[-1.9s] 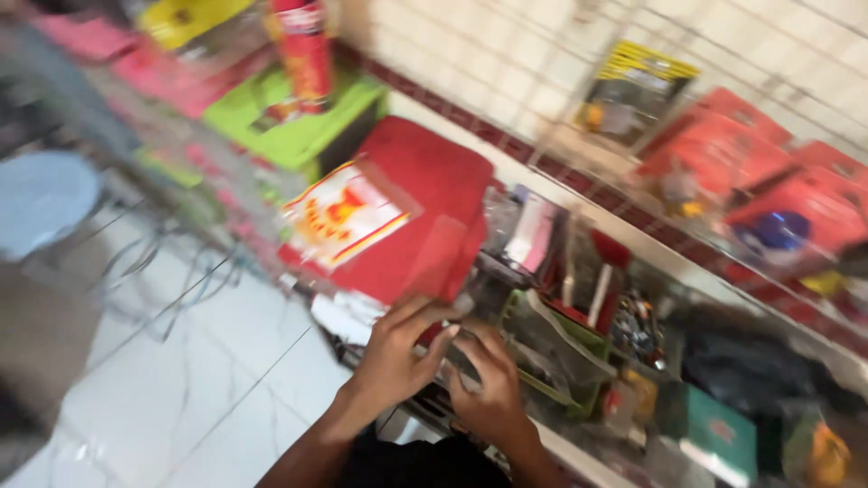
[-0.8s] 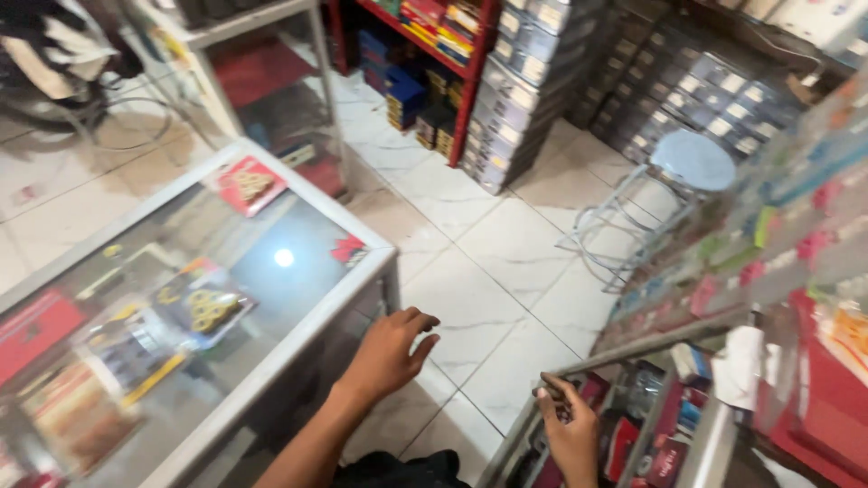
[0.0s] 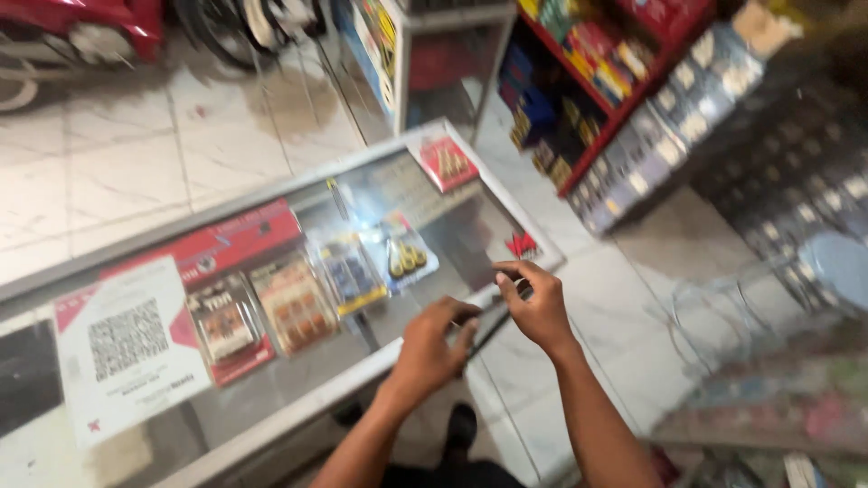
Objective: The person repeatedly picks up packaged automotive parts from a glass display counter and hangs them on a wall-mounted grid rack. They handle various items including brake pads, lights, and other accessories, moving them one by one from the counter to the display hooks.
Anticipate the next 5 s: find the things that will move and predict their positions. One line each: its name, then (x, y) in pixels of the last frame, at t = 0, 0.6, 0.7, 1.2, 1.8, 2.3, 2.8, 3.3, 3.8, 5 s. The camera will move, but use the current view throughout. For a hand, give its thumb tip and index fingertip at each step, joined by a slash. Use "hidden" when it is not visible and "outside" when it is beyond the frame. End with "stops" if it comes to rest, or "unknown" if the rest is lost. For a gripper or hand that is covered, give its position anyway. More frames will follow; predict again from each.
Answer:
red HVS roller weight pack: (446, 163) (446, 163) (446, 163) (447, 131) (524, 178) (586, 278) (697, 365) outside outside outside
left hand: (476, 324)/(477, 309) (456, 142)/(426, 136) (450, 136)/(421, 131) (434, 131)/(411, 134) (509, 179)/(509, 184) (581, 279)/(586, 275) (734, 330)/(725, 320) outside outside unknown
right hand: (499, 275)/(495, 263) (451, 148)/(475, 105) (446, 144)/(471, 112) (465, 150)/(468, 123) (555, 165)/(556, 148) (633, 269)/(631, 257) (748, 375)/(743, 360) outside outside unknown

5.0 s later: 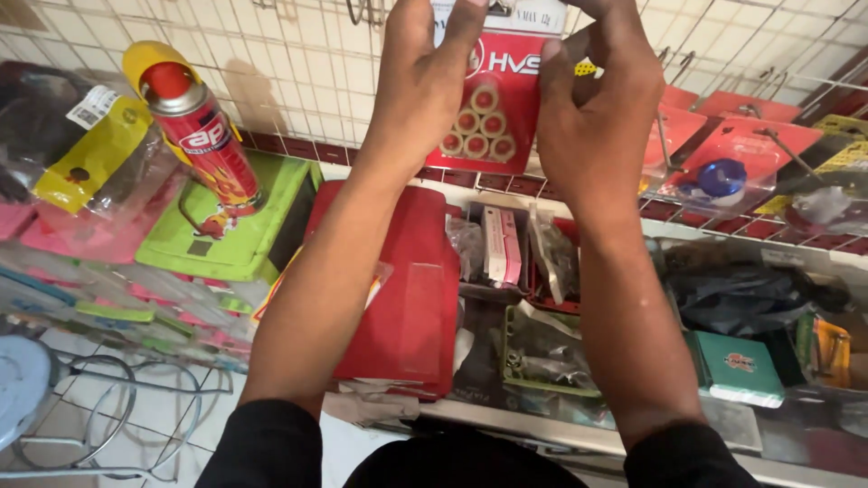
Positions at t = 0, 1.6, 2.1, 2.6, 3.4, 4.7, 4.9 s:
red HVS roller weight pack: (488, 92) (492, 47) hidden hidden (494, 61) stops
left hand: outside (480, 30)/(475, 12) unknown
right hand: (558, 46)/outside (488, 22)/(491, 11) (530, 160)/(517, 110) (558, 157)/(543, 99) (542, 168)/(548, 104) outside outside

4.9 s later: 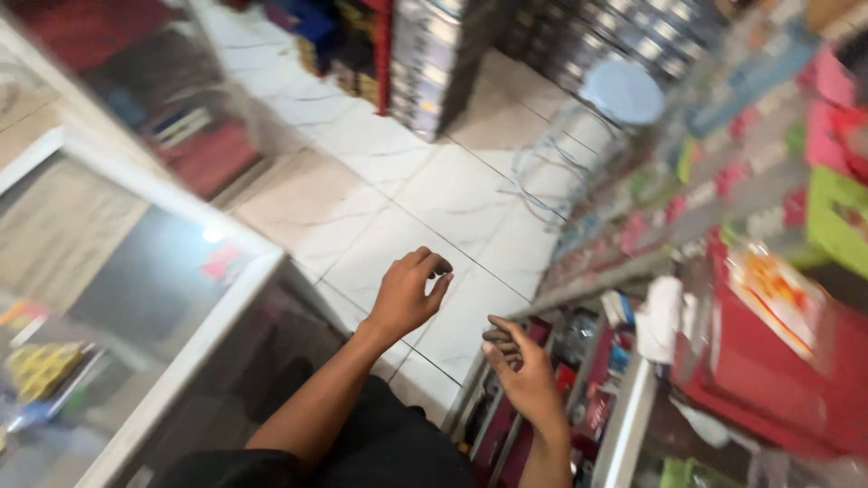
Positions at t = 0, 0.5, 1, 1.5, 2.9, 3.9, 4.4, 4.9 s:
black checkered TDR roller pack: hidden outside outside outside (248, 431) (626, 348) (826, 263) outside
left hand: (449, 279)/(446, 274) (203, 423)/(194, 416) outside outside (166, 462)/(181, 464) (609, 321)/(600, 344) (845, 234)/(855, 231) outside
right hand: (484, 347)/(490, 319) (264, 433)/(259, 404) outside outside (291, 468)/(275, 482) (660, 394)/(642, 384) (836, 293)/outside outside

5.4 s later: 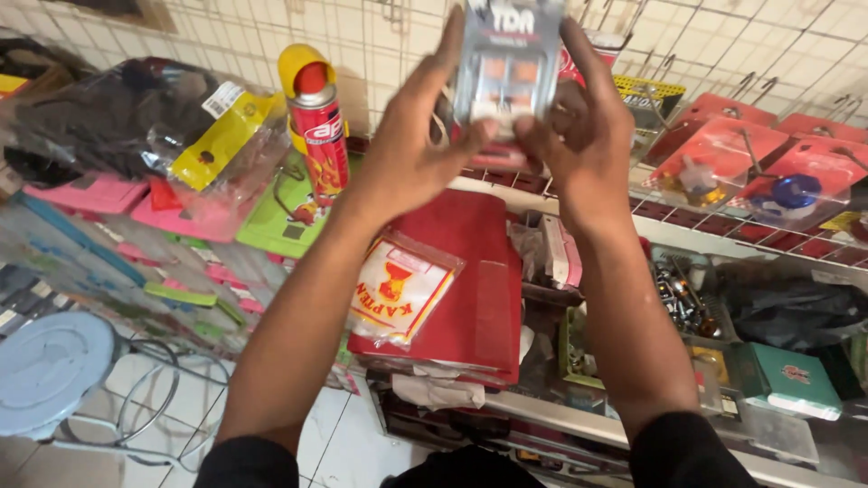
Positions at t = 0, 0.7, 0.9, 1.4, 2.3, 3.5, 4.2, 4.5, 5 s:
black checkered TDR roller pack: (505, 76) (502, 33) (490, 60) (485, 50) (511, 21) (495, 25) (495, 25) hidden hidden
left hand: (499, 124)/(449, 18) (501, 47)/outside (488, 83)/outside (477, 86)/outside (505, 7)/outside (474, 54)/outside (333, 350)/(322, 330) outside/(326, 486) outside
right hand: (517, 125)/(573, 30) (523, 54)/outside (506, 85)/(545, 11) (493, 91)/(533, 22) (488, 82)/(488, 28) (494, 81)/(488, 35) (363, 357)/(353, 336) outside/(323, 480) outside

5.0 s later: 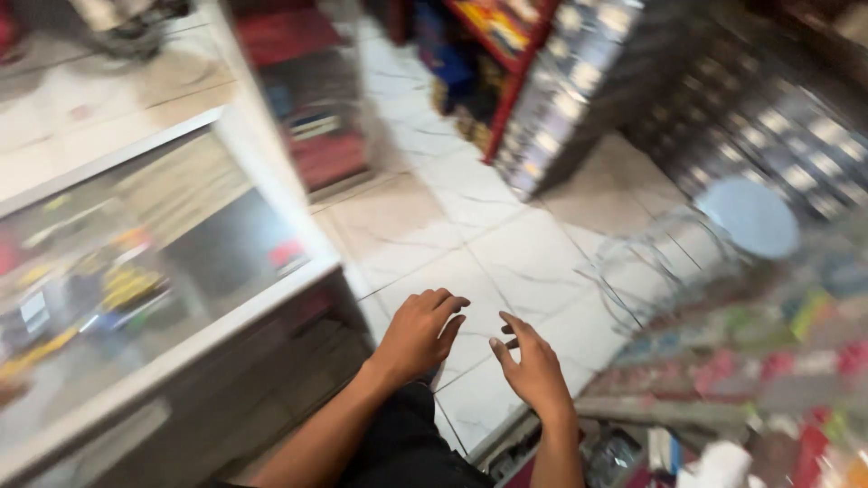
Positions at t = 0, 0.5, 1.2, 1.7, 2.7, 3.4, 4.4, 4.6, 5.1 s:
left hand: (462, 321)/(467, 306) (213, 417)/(214, 402) outside outside outside outside/(280, 442) outside/(762, 441) (800, 454)/outside outside
right hand: (493, 342)/(504, 313) (334, 440)/(334, 411) outside outside outside outside/(367, 483) outside (795, 479)/outside outside

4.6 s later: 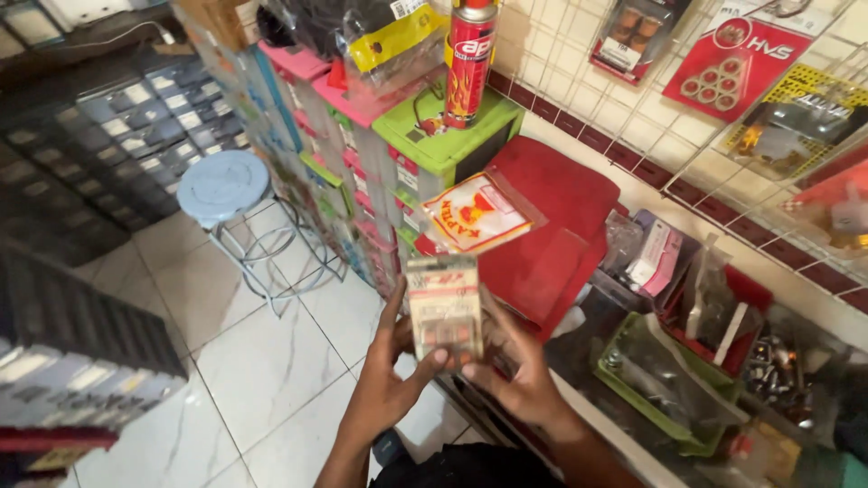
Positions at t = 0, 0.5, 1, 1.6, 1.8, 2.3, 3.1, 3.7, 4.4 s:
beige pack of orange rollers: (445, 312) (420, 102) outside outside outside outside outside outside hidden
left hand: (447, 352)/(403, 277) (415, 162)/(396, 72) outside outside outside outside outside outside (332, 289)/(330, 284)
right hand: (467, 367)/(485, 286) (447, 181)/(492, 115) (511, 27)/outside outside outside outside outside (471, 41)/outside (403, 253)/(391, 229)

